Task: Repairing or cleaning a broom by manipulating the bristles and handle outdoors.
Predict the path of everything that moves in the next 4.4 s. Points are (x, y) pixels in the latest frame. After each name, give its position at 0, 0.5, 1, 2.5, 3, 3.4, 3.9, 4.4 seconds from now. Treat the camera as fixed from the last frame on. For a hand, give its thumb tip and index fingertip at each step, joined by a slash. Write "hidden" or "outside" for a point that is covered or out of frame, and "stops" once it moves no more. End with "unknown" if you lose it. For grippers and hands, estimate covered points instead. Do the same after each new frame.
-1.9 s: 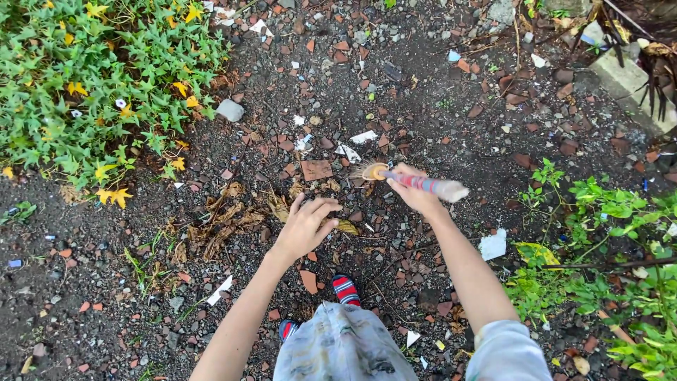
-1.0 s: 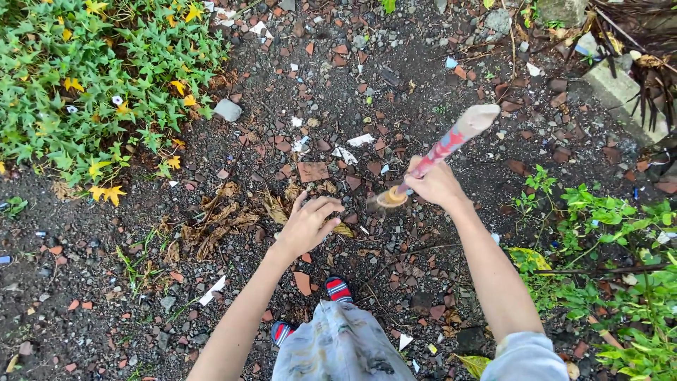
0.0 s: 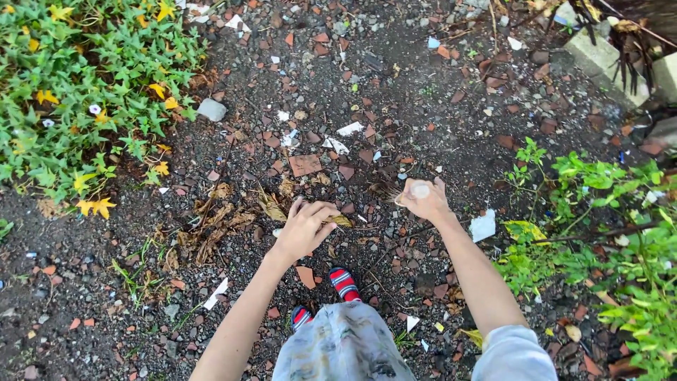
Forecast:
stick broom with red and purple handle: (415, 193) (454, 201) (441, 223) (366, 239) (369, 254) (369, 266) (363, 270) (357, 272)
left hand: (334, 226)/(335, 214) (357, 230)/(361, 218) (355, 235)/(360, 221) (339, 223)/(337, 208) (343, 232)/(340, 213) (343, 240)/(337, 225) (343, 241)/(334, 224) (345, 237)/(329, 225)
right hand: (402, 199)/(407, 196) (445, 204)/(452, 204) (432, 225)/(433, 225) (396, 273)/(391, 198) (396, 257)/(387, 210) (407, 233)/(407, 222) (396, 234)/(395, 206) (393, 240)/(389, 212)

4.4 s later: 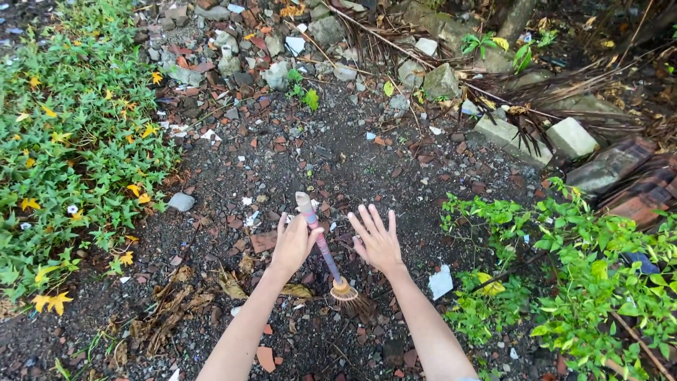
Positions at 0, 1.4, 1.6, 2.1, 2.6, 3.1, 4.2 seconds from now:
stick broom with red and purple handle: (329, 259) (286, 239) (274, 236) (249, 231) (305, 207) (333, 213) (329, 204)
left hand: (320, 231)/(308, 223) (298, 230)/(293, 227) (285, 225)/(274, 214) (269, 227)/(259, 215) (298, 207)/(293, 197) (334, 206)/(331, 199) (339, 194)/(333, 188)
right hand: (355, 238)/(350, 213) (292, 250)/(288, 238) (276, 245)/(261, 234) (256, 249)/(238, 237) (305, 218)/(306, 214) (332, 227)/(334, 225) (327, 225)/(328, 218)

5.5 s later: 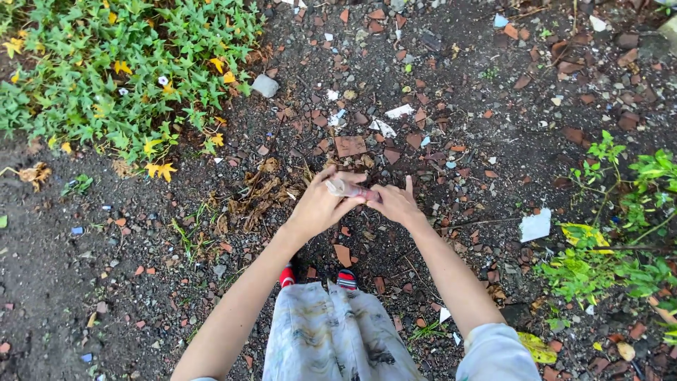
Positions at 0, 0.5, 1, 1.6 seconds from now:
stick broom with red and purple handle: (370, 195) (335, 207) (284, 228) (325, 228)
left hand: (361, 203)/(362, 195) (341, 213)/(329, 200) (290, 241)/(267, 225) (318, 266)/(303, 253)
right hand: (368, 204)/(373, 194) (342, 201)/(328, 194) (302, 213)/(302, 203) (336, 223)/(331, 214)

